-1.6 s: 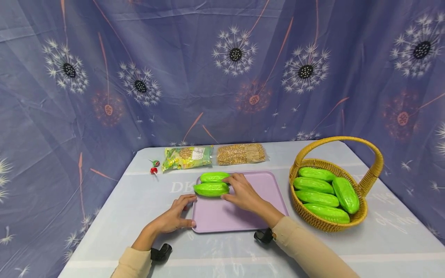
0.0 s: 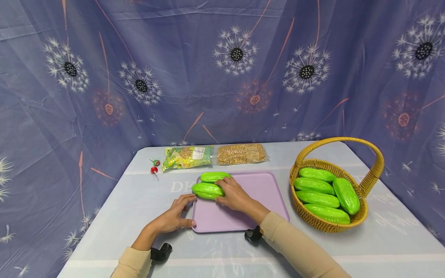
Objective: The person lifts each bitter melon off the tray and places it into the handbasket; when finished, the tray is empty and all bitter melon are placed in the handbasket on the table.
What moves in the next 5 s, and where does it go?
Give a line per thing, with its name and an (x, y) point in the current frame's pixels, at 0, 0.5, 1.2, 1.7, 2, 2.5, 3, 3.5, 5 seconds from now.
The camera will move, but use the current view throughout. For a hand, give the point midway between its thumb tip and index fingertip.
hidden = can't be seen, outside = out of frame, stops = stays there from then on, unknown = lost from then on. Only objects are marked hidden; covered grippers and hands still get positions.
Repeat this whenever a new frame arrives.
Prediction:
green bitter melon: (209, 191) (211, 188) (226, 185) (243, 183) (256, 183) (276, 184) (296, 184) (311, 184) (321, 185)
right hand: (215, 193) (220, 189) (235, 187) (253, 185) (267, 185) (290, 185) (311, 187) (327, 187) (336, 187)

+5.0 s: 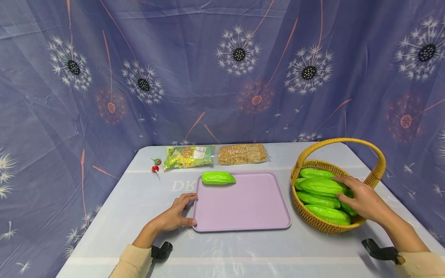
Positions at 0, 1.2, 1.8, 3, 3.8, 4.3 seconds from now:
right hand: (337, 188) (333, 187) (334, 187) (322, 187) (286, 192) (261, 191)

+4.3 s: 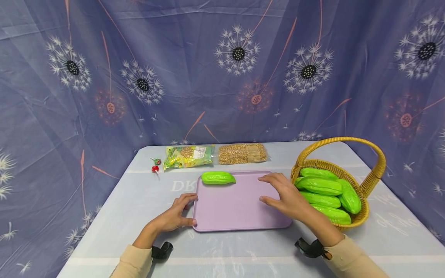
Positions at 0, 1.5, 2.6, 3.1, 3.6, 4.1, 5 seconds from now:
right hand: (261, 191) (230, 176) (228, 178) (225, 178) (222, 179) (222, 179) (226, 179)

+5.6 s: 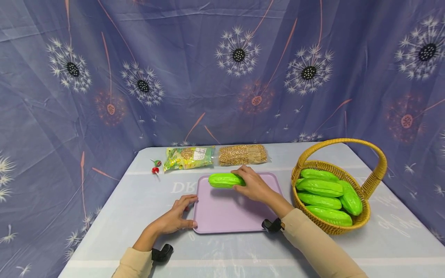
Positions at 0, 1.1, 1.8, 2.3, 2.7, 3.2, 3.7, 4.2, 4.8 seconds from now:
green bitter melon: (227, 181) (244, 183) (267, 190) (283, 194) (299, 197) (313, 197) (323, 199) (330, 200) (331, 200)
right hand: (232, 180) (251, 184) (275, 192) (294, 196) (309, 200) (324, 201) (334, 201) (341, 203) (343, 203)

